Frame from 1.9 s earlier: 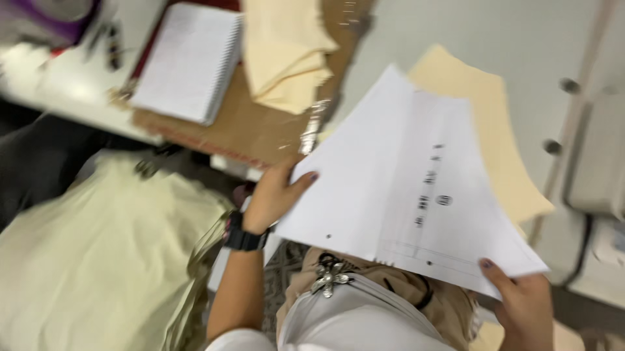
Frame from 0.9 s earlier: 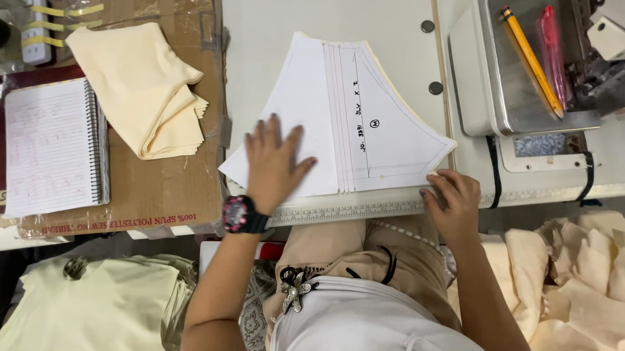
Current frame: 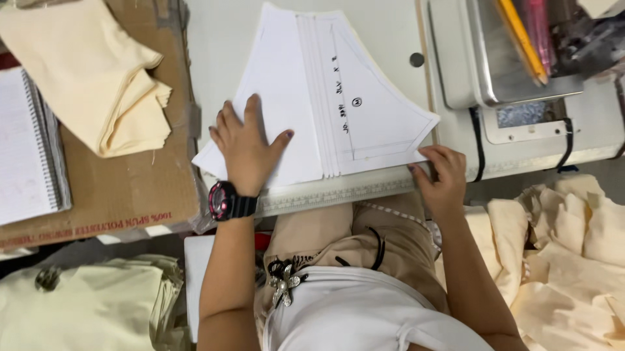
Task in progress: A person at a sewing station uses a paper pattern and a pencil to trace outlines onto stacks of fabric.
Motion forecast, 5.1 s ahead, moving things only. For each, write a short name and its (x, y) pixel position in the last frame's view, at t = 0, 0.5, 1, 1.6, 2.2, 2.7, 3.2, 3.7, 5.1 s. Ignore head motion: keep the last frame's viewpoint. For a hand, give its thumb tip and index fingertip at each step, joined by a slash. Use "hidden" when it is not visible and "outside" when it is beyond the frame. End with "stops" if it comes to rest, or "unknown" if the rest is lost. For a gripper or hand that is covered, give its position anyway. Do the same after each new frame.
yellow pencil: (520, 34) (520, 34) (520, 34) (442, 81) (383, 173) (394, 182) (383, 161) (367, 172) (370, 134)
left hand: (293, 142)/(254, 103) (295, 139)/(273, 108) (332, 141)/(325, 112) (332, 142)/(327, 126) (317, 188)/(326, 161) (320, 188)/(324, 163) (321, 178)/(325, 164) (322, 176)/(325, 163) (327, 171)/(330, 151)
right hand: (412, 168)/(422, 156) (410, 170)/(421, 157) (520, 88)/(519, 41) (463, 119)/(456, 113) (365, 178)/(368, 172) (378, 184)/(372, 163) (339, 173)/(348, 175) (331, 177)/(339, 179) (361, 118)/(350, 113)

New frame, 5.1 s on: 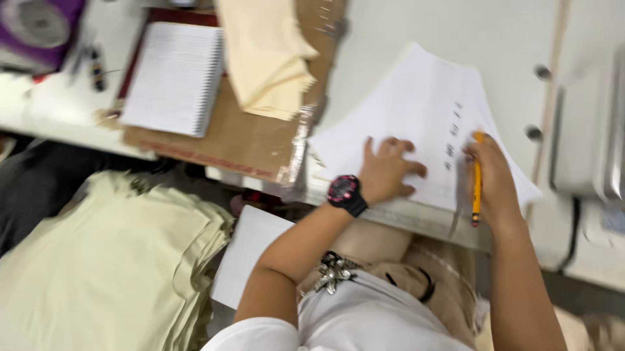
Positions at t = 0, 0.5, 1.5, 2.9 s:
yellow pencil: (478, 178) (461, 148) (505, 60) (515, 135)
left hand: (414, 197)/(424, 181) (417, 191)/(428, 178) (453, 97)/(451, 76) (450, 95)/(445, 68)
right hand: (473, 162)/(464, 154) (460, 143)/(459, 146) (467, 51)/(472, 55) (514, 130)/(504, 133)

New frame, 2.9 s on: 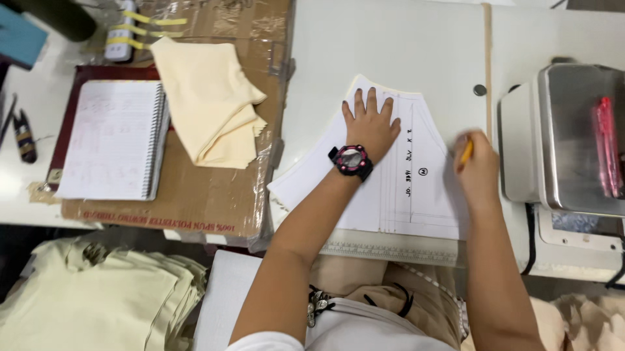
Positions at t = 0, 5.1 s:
white paper sleeve pattern: (383, 171) (459, 186)
yellow pencil: (467, 151) (593, 214)
left hand: (401, 120)/(392, 94) (346, 73)/(352, 59)
right hand: (465, 147)/(457, 150) (545, 212)/(559, 186)

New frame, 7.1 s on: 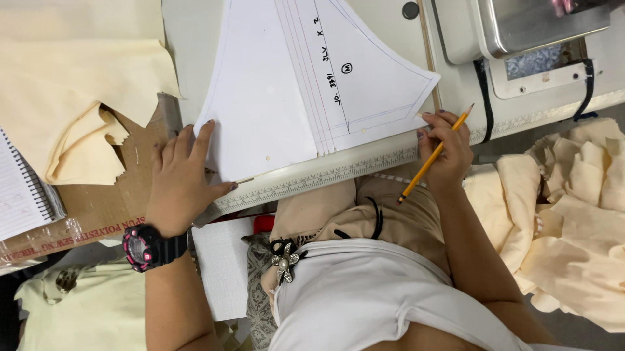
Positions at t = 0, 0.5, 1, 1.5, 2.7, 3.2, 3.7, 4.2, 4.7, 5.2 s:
white paper sleeve pattern: (305, 76) (305, 95) stops
yellow pencil: (436, 154) (411, 135) (372, 129) (392, 118) outside outside outside outside outside outside
left hand: (233, 195)/(210, 128) (310, 150)/(299, 110) (316, 147)/(303, 110) (316, 146)/(305, 107) (303, 15)/(305, 21) (323, 21)/(304, 16) (319, 22)/outside (321, 33)/outside (316, 31)/(296, 3) (315, 30)/outside
right hand: (422, 133)/(430, 142) (357, 149)/(358, 146) (328, 148)/(344, 153) (346, 139)/(355, 142) outside unknown

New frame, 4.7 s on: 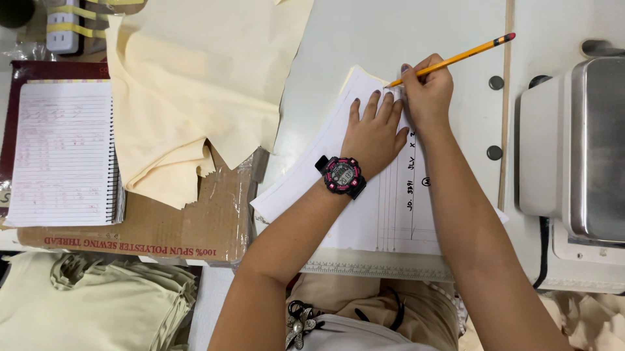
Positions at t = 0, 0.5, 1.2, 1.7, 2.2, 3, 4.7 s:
white paper sleeve pattern: (383, 185) (383, 185) (383, 185) (383, 183) (456, 266) (483, 287) hidden
yellow pencil: (450, 60) (434, 74) (466, 90) (444, 163) (555, 342) outside hidden
cream fabric sleeve piece: hidden hidden hidden hidden (375, 150) (376, 168) (205, 85)
left hand: (408, 132)/(399, 105) (408, 131)/(400, 103) (407, 132)/(400, 102) (365, 90)/(363, 67) (351, 88)/(357, 94) (381, 138)/(390, 104) (268, 148)/(292, 132)
right hand: (408, 70)/(417, 82) (397, 88)/(404, 89) (423, 102)/(416, 96) (451, 148)/(456, 151) (533, 301)/(554, 311) (575, 336)/outside unknown

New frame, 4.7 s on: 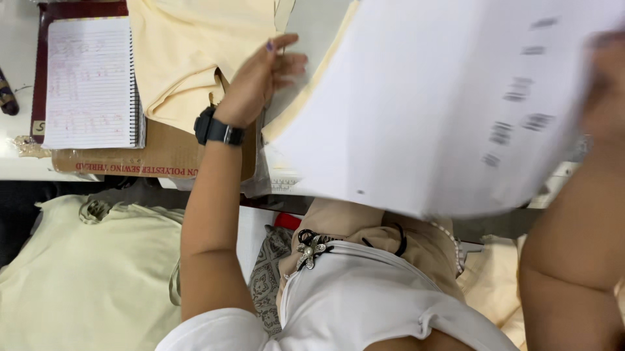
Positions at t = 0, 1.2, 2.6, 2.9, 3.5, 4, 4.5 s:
yellow pencil: hidden (489, 214) (453, 162) (431, 161) (451, 162) (481, 149) (443, 1)
left hand: (277, 53)/(298, 49) (302, 179)/(302, 128) (372, 156)/(370, 124) (373, 160)/(371, 125) (373, 160)/(378, 126) (373, 161)/(380, 123) (376, 168)/(379, 121)

